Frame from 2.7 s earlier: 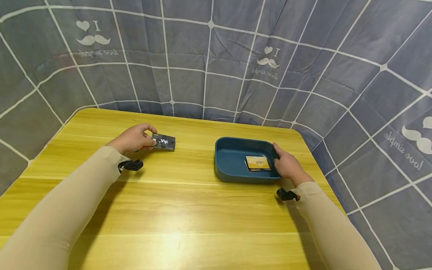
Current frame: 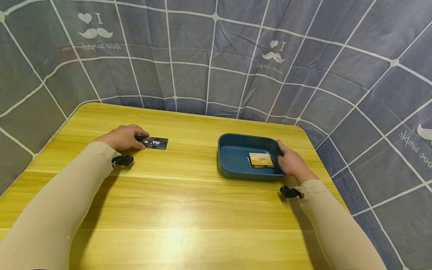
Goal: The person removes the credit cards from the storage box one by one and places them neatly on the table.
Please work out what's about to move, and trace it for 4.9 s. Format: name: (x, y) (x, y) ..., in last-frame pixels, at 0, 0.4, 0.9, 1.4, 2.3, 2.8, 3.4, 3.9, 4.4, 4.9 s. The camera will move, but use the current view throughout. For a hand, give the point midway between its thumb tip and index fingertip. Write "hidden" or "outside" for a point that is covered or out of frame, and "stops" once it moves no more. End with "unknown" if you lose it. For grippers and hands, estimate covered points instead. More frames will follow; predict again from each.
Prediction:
left hand: (144, 141) (144, 141) (145, 126) (159, 100) (254, 131) (260, 141) (265, 144) (263, 150) (256, 161) (253, 164)

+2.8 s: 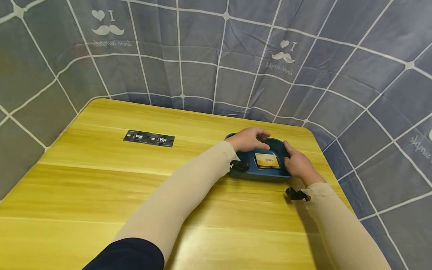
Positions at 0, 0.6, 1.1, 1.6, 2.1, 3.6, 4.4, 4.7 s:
left hand: (268, 141) (273, 145) (270, 151) (263, 161) (260, 164) stops

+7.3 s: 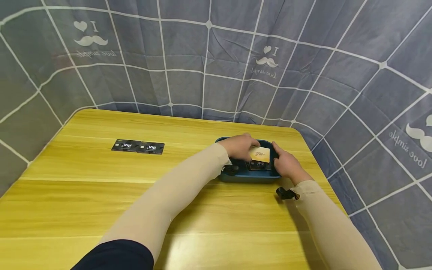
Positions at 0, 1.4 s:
yellow card: (259, 154) (221, 139)
left hand: (254, 154) (220, 138)

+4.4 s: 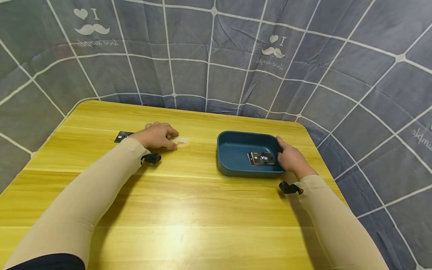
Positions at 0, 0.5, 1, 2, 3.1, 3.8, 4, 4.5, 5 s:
left hand: (176, 139) (200, 125) (239, 121) (265, 135) (259, 154) (257, 157) stops

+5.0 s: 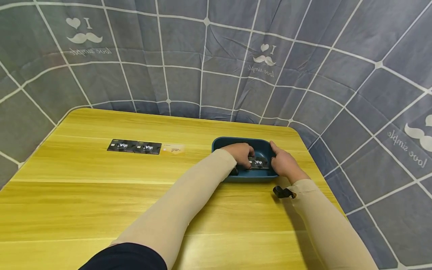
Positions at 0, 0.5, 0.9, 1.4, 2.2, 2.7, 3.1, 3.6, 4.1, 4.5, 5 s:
black VIP card: (258, 162) (258, 162) (258, 161) (258, 159) (260, 153) (243, 138) (195, 136) (168, 139) (150, 146) (130, 151) (112, 157)
left hand: (251, 162) (251, 162) (251, 160) (251, 158) (252, 151) (233, 136) (186, 135) (157, 138) (138, 144) (119, 150) (100, 156)

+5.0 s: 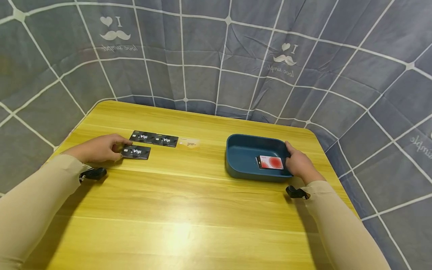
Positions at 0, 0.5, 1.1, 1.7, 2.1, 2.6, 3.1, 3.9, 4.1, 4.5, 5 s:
left hand: (125, 151) (123, 151) (126, 150) (129, 149) (129, 149) (129, 148) (129, 148) (132, 143) (138, 133) (163, 121) (202, 120)

